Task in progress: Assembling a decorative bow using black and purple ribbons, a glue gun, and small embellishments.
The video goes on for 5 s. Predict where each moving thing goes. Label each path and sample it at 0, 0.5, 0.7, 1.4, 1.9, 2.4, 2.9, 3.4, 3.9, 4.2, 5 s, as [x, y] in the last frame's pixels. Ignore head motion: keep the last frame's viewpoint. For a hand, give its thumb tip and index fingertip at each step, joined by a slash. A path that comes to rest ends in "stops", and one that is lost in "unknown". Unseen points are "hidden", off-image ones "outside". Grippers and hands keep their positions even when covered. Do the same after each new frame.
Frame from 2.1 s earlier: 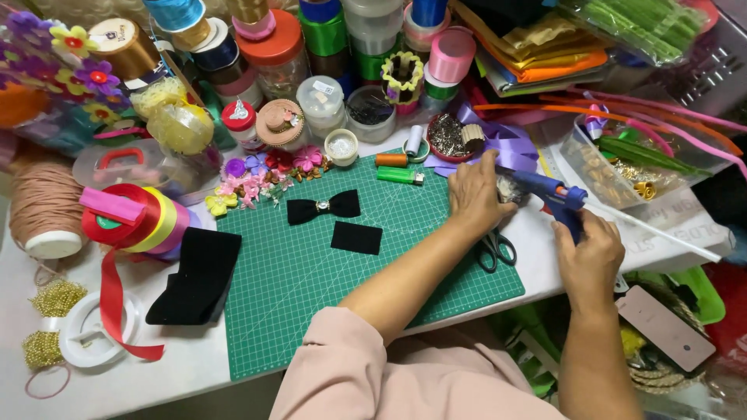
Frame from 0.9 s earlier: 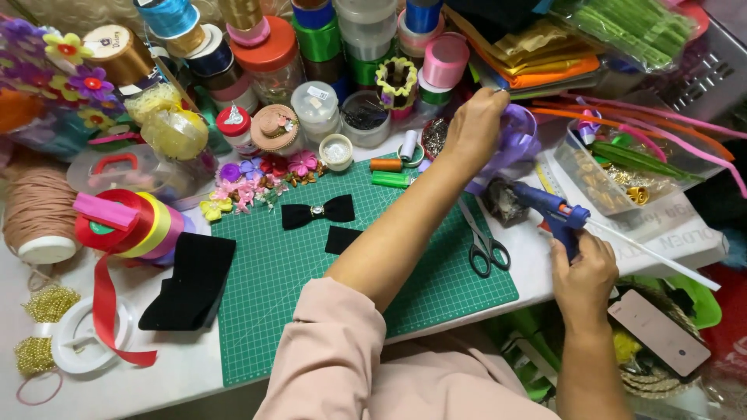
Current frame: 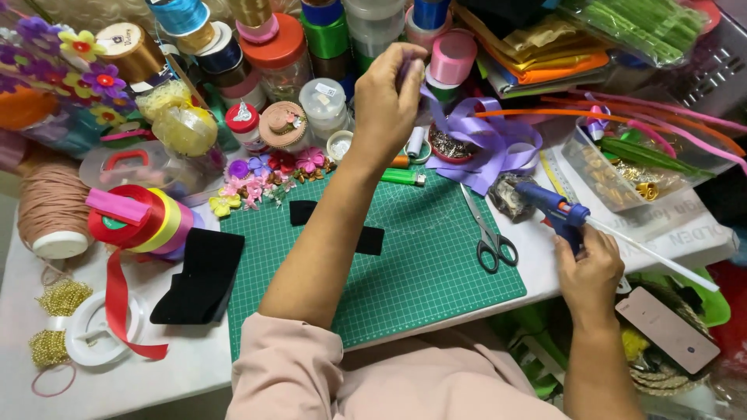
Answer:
purple satin ribbon roll: hidden hidden hidden [550, 135] [449, 119] [385, 222] [360, 215] [371, 254] [387, 280] [368, 251] [350, 245]
long loose purple ribbon: [473, 131] [468, 156] stops
left hand: [421, 65]/[427, 65] [531, 150]/[533, 156] [540, 156]/[545, 153] [542, 146]/[535, 143] [422, 142]/[430, 132] [356, 236]/[367, 223] [365, 241]/[359, 239] [385, 277]/[378, 263] [383, 298]/[382, 285] [352, 264]/[355, 256] [339, 264]/[340, 256]
right hand: [561, 238]/[576, 226] [560, 238]/[576, 229] [555, 238]/[578, 228] [561, 237]/[577, 227] [581, 250]/[595, 249] [404, 218]/[399, 216] [394, 261]/[384, 265] [396, 256]/[384, 259] [405, 264]/[380, 244] [400, 266]/[381, 250] [368, 252]/[362, 234]

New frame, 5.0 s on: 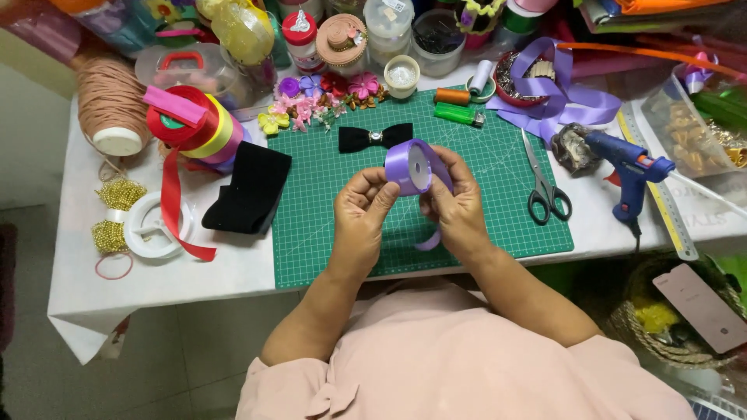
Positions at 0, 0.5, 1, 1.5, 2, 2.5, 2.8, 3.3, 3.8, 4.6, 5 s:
purple satin ribbon roll: [409, 167] [395, 160] [408, 167] [403, 179] [419, 202] [419, 213] [416, 214] [183, 45] [193, 43] stops
long loose purple ribbon: [556, 92] [556, 92] [556, 92] [556, 92] [556, 92] [556, 92] [556, 92] [556, 92] [556, 92] [535, 81] [373, 96]
left hand: [396, 183]/[397, 177] [381, 172]/[383, 167] [409, 192]/[406, 185] [418, 213]/[408, 194] [418, 228]/[415, 213] [419, 237]/[407, 190] [419, 245]/[409, 185] [210, 61]/[164, 24] [206, 55]/[183, 41] [400, 109]/[460, 152] [386, 44]/[420, 35]
right hand: [425, 177]/[421, 158] [414, 184]/[405, 184] [415, 196]/[409, 201] [426, 196]/[419, 202] [408, 229]/[411, 186] [406, 245]/[424, 174] [404, 245]/[419, 184] [428, 214]/[423, 185] [500, 153]/[503, 127] [469, 134]/[466, 101] [416, 251]/[398, 233]

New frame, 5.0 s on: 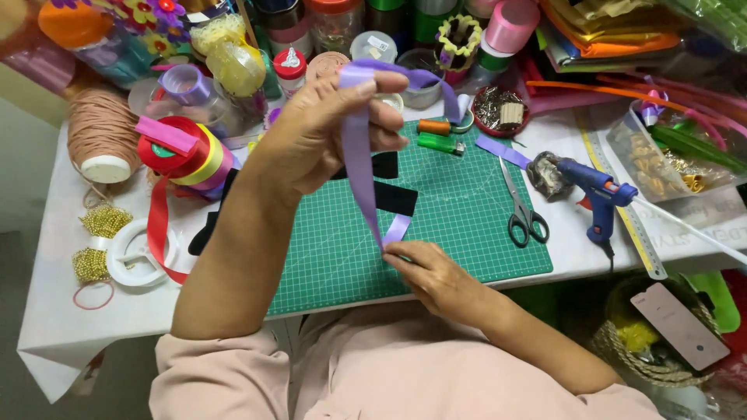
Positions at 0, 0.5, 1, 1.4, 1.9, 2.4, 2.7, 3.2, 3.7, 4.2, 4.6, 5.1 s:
long loose purple ribbon: [360, 134] [214, 129] [156, 165] [278, 154] [260, 178] [260, 186] stops
black velvet bow with rhinestone: [376, 166] [376, 166] [376, 166] [376, 166] [376, 166] [358, 160] [358, 158] [350, 142] [362, 138] [364, 132] [362, 139] [358, 143]
small black velvet rectangle: [394, 198] [394, 198] [394, 198] [394, 198] [386, 194] [385, 182] [407, 141] [401, 163] stops
left hand: [371, 90]/[401, 81] outside/[133, 23] outside/[65, 44] [231, 136]/[251, 101] [328, 205]/[323, 181] [344, 184]/[347, 153] [357, 175]/[356, 162] [349, 156]/[348, 145] [364, 156]/[363, 145] [359, 149]/[323, 112] [362, 147]/[357, 142] [361, 148]/[356, 145]
right hand: [402, 276]/[385, 259] [410, 273]/[392, 253] [350, 213]/[331, 192] [309, 161]/[291, 129] [400, 189]/[395, 178] [400, 182]/[397, 174] [416, 146]/[413, 127] [408, 146]/[408, 131] [396, 142]/[397, 117] [394, 145]/[403, 142] [386, 157]/[389, 150] [380, 170]/[378, 163]

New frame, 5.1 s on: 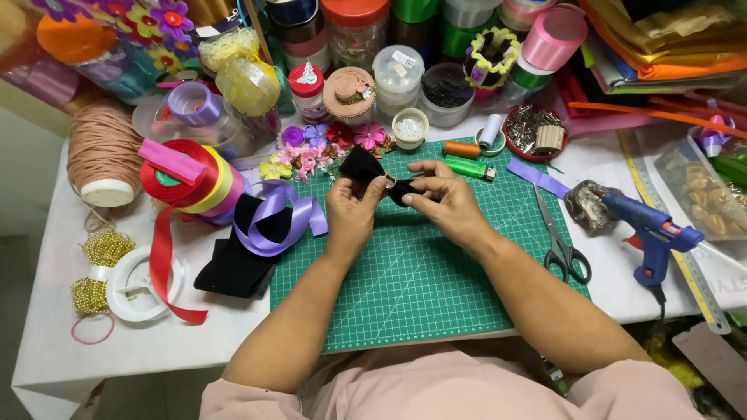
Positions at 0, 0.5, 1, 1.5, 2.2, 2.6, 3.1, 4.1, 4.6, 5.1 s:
black velvet bow with rhinestone: [388, 182] [381, 184] [399, 192] [410, 201] [416, 210] [409, 205] [407, 202] [414, 201] [414, 209] [408, 212]
left hand: [386, 178]/[380, 173] [377, 173]/[374, 167] [402, 187]/[394, 173] [412, 195]/[411, 181] [421, 203]/[422, 193] [406, 199]/[383, 162] [409, 197]/[389, 170] [401, 191]/[392, 176] [404, 192]/[400, 180] [396, 189]/[395, 179]
right hand: [405, 201]/[403, 193] [396, 207]/[402, 218] [419, 178]/[417, 165] [415, 181]/[414, 168] [406, 201]/[400, 188] [414, 183]/[404, 170] [414, 184]/[402, 175] [418, 182]/[403, 177] [417, 181]/[400, 177] [413, 188]/[400, 188]

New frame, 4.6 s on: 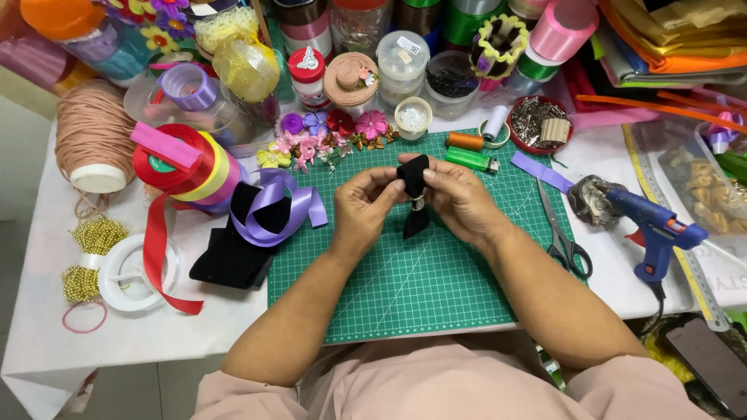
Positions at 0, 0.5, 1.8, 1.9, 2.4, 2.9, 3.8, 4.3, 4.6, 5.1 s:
black velvet bow with rhinestone: [417, 201] [409, 203] [399, 185] [400, 186] [403, 189] [402, 186] [390, 166] [396, 175] [399, 192] [395, 200]
left hand: [406, 182]/[402, 171] [398, 180]/[397, 169] [388, 170]/[372, 181] [391, 169]/[382, 173] [395, 172]/[376, 177] [385, 173]/[376, 156] [364, 169]/[349, 162] [373, 173]/[356, 163] [378, 194]/[374, 169] [407, 183]/[411, 181]
right hand: [421, 171]/[403, 168] [415, 179]/[402, 179] [417, 107]/[419, 102] [418, 103]/[418, 107] [419, 98]/[419, 106] [429, 94]/[426, 99] [439, 151]/[458, 121] [440, 151]/[459, 120] [435, 178]/[434, 147] [408, 181]/[407, 161]

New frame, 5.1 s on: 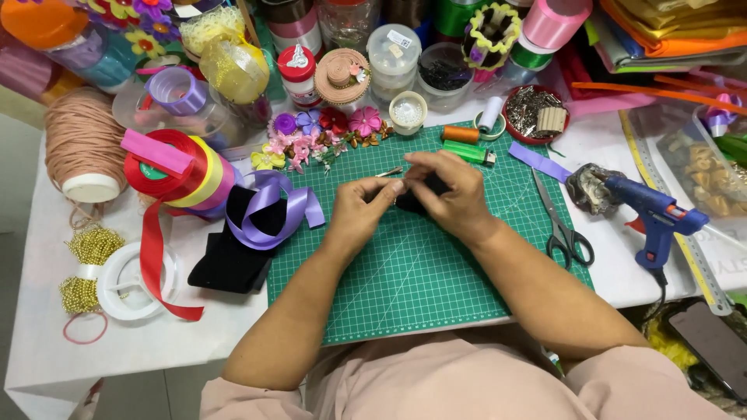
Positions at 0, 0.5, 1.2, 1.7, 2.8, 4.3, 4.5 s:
left hand: [403, 181]/[407, 179] [389, 174]/[393, 173] [378, 167]/[386, 163] [381, 173]/[388, 166] [382, 173]/[389, 168] [408, 194]/[412, 190] [409, 194]/[413, 189]
right hand: [403, 179]/[402, 159] [397, 176]/[388, 163] [442, 121]/[445, 122] [451, 117]/[451, 112] [423, 101]/[422, 101] [411, 192]/[409, 190] [410, 193]/[408, 190]

